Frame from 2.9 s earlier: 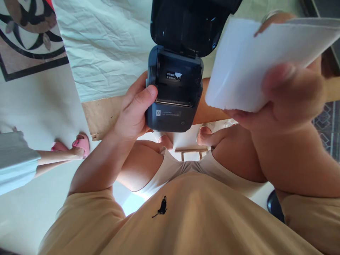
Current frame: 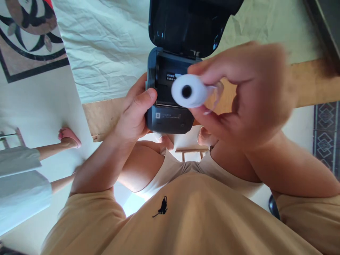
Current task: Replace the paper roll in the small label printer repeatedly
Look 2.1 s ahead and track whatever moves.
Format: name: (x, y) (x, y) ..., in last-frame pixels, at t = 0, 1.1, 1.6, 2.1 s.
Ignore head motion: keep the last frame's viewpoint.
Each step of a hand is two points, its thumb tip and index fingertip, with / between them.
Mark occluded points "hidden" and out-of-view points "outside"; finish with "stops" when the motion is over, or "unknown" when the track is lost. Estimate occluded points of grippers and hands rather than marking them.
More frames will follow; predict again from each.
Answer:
black portable label printer: (170, 79) (175, 74) (177, 76) (176, 86)
white paper roll with narrow core: hidden (171, 95) (177, 97) (178, 114)
left hand: (152, 82)/(168, 85) (155, 109)/(158, 55) (161, 129)/(150, 53) (166, 136)/(152, 54)

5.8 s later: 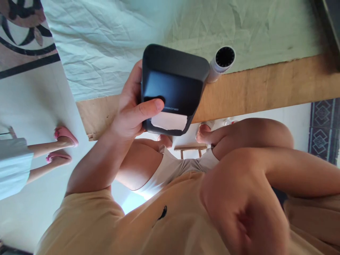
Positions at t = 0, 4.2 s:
white paper roll with narrow core: (169, 121) (250, 53)
left hand: (160, 99)/(163, 64) (138, 92)/(161, 58)

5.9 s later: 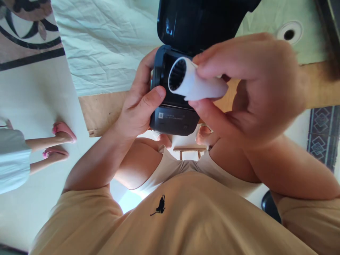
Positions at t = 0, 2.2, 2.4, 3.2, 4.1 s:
black portable label printer: (175, 96) (182, 85) (182, 86) (181, 89) (169, 88)
thin paper roll with wide black core: (195, 80) (182, 113) (181, 114) (178, 119) (166, 116)
left hand: (145, 68)/(161, 42) (177, 115)/(157, 31) unknown

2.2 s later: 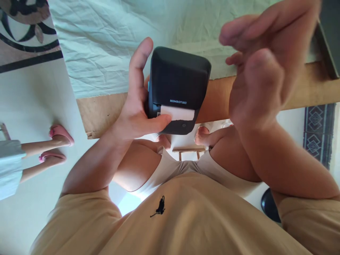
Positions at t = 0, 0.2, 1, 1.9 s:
black portable label printer: (178, 86) (178, 87) (177, 91) (166, 89)
thin paper roll with wide black core: (178, 113) (178, 115) (175, 120) (163, 116)

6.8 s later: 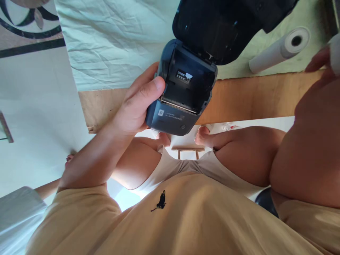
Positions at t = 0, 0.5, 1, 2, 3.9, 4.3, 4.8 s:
black portable label printer: (184, 81) (186, 81) (186, 81) (185, 81) (169, 89) (182, 73) (188, 72)
white paper roll with narrow core: (279, 50) (279, 50) (279, 50) (246, 81) (187, 83) (178, 99) (185, 98)
left hand: (155, 70)/(182, 74) (153, 68)/(180, 76) (153, 69)/(183, 74) (153, 69)/(182, 73) (159, 72)/(183, 74) (165, 78)/(183, 70) (175, 102)/(175, 45)

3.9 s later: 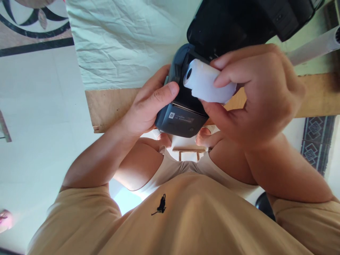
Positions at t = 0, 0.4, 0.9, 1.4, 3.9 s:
black portable label printer: (181, 89) (195, 73) (201, 72) (197, 85) (191, 81)
white paper roll with narrow core: (208, 81) (202, 96) (204, 96) (199, 115) (199, 107)
left hand: (175, 71)/(194, 74) (180, 77)/(194, 70) (188, 101)/(188, 45) (183, 105)/(183, 45) unknown
right hand: (213, 97)/(212, 91) (201, 118)/(207, 118) (233, 109)/(233, 92) (260, 86)/(263, 59) (198, 115)/(212, 49)

